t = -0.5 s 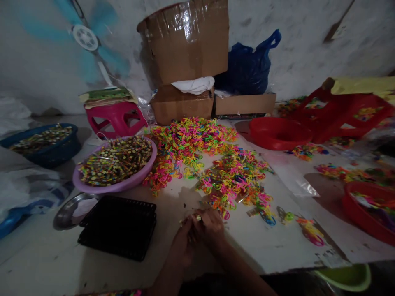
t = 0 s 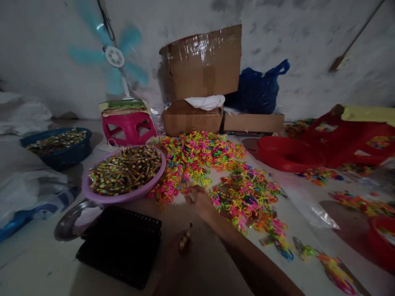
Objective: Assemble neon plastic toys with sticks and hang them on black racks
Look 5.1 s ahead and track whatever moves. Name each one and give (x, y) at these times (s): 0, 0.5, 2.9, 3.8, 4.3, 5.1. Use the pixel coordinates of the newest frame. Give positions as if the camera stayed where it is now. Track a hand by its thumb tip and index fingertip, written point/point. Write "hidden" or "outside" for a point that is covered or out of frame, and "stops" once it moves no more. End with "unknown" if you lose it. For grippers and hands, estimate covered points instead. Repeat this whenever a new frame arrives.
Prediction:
bunch of gold sticks: (185, 239) (171, 236) (183, 258) (184, 260) (174, 264) (179, 260)
orange and blue plastic toy: hidden hidden hidden (208, 247) (202, 256) (200, 249)
left hand: (195, 242)/(189, 234) (184, 236)/(178, 236) (197, 262)/(190, 250) (199, 259)/(200, 251) (192, 267)/(191, 270) (195, 261)/(194, 262)
right hand: (186, 198)/(185, 194) (197, 213)/(193, 212) (201, 254)/(200, 241) unknown

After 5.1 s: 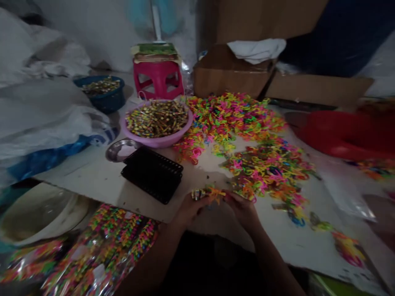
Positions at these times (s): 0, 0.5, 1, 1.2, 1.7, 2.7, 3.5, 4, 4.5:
bunch of gold sticks: (197, 195) (207, 199) (201, 200) (181, 186) (192, 193) (214, 217) (47, 244) (172, 207) (193, 193)
orange and blue plastic toy: (215, 195) (227, 201) (219, 204) (194, 189) (194, 176) (194, 176) (194, 176) (194, 176) (211, 191)
red and yellow plastic toy: hidden hidden hidden (224, 191) (223, 194) (224, 214) hidden hidden hidden
left hand: (212, 198)/(210, 200) (222, 211)/(214, 184) (211, 213)/(216, 188) (194, 192)/(196, 176) (199, 195)/(196, 189) (219, 219)/(223, 216) (68, 229)/(72, 234) (181, 209)/(183, 205) (205, 194)/(203, 196)
right hand: (226, 197)/(220, 192) (227, 203)/(224, 198) (223, 206)/(222, 204) (229, 199)/(231, 197) (222, 195)/(223, 200) (221, 209)/(227, 216) unknown

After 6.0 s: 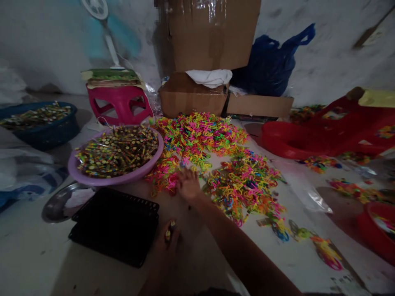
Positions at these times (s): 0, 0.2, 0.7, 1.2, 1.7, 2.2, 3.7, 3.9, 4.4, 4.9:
bunch of gold sticks: (170, 231) (168, 230) (163, 234) (171, 243) (172, 245) hidden hidden hidden hidden hidden
pink and red plastic toy: hidden (168, 199) (189, 224) (188, 237) (194, 238) (216, 199) hidden hidden hidden hidden
orange and lime plastic toy: hidden hidden hidden (170, 225) (170, 225) (170, 225) (187, 242) (187, 239) (208, 205) hidden
pink and green plastic toy: hidden hidden (173, 196) (173, 196) (173, 196) (173, 196) (173, 196) (173, 196) (173, 196) (179, 206)
left hand: (177, 226)/(173, 220) (176, 226)/(172, 219) (172, 229)/(168, 221) (187, 239)/(186, 246) (187, 242)/(187, 252) (171, 234)/(174, 234) (184, 248)/(184, 247) (188, 251)/(185, 248) (186, 240)/(182, 226) (175, 239)/(172, 226)
right hand: (177, 182)/(177, 172) (175, 200)/(173, 191) (195, 224)/(190, 215) (192, 228)/(195, 233) (195, 231)/(201, 243) (206, 203)/(204, 201) (187, 236)/(197, 247) (188, 237)/(199, 250) (208, 204)/(211, 208) (179, 203)/(179, 212)

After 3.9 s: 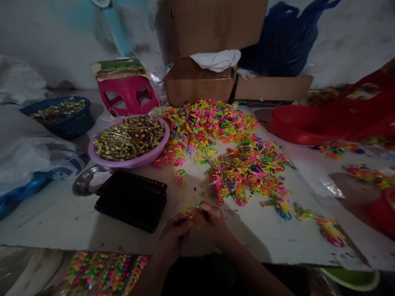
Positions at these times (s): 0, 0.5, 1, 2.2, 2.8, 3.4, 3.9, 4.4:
stack of black racks: (131, 200) (131, 200) (131, 200) (131, 200) (142, 218) (147, 212) (131, 225) (95, 234)
orange and lime plastic toy: (193, 211) (212, 185) hidden hidden hidden hidden hidden hidden
pink and green plastic toy: (180, 177) (180, 177) (185, 185) hidden hidden hidden hidden hidden
left hand: (193, 220)/(191, 219) (192, 213)/(189, 203) (182, 212)/(180, 203) (139, 220)/(142, 216) (125, 214)/(127, 209) (136, 208)/(134, 197) (129, 224)/(116, 215) (96, 228)/(70, 228)
right hand: (193, 210)/(203, 220) (212, 184)/(216, 188) (186, 184)/(186, 192) unknown

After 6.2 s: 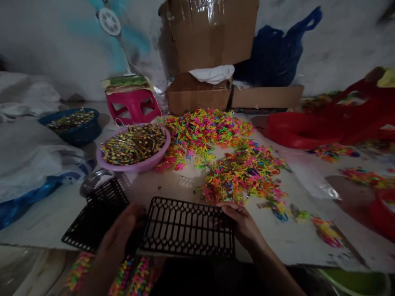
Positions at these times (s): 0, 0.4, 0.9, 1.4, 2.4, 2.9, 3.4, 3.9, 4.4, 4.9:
black slotted rack: (188, 228) (212, 240) (224, 229) (224, 229) (224, 229) (225, 228) (225, 231) stops
pink and orange stick toy: hidden hidden hidden (184, 211) (190, 215) (191, 216) (197, 213) stops
pink and lime stick toy: hidden hidden hidden (219, 210) (213, 213) (198, 217) (201, 214) stops
bunch of neon stick toys: hidden hidden hidden hidden hidden hidden hidden hidden (203, 181) (175, 183)
right hand: (223, 205)/(217, 205) (238, 219)/(235, 221) (249, 197)/(250, 199) (216, 214)/(215, 214) (200, 214)/(201, 217) (198, 214)/(196, 215) (225, 203)/(220, 201) (238, 199)/(239, 203) (244, 193)/(246, 195) (231, 206)/(233, 211)

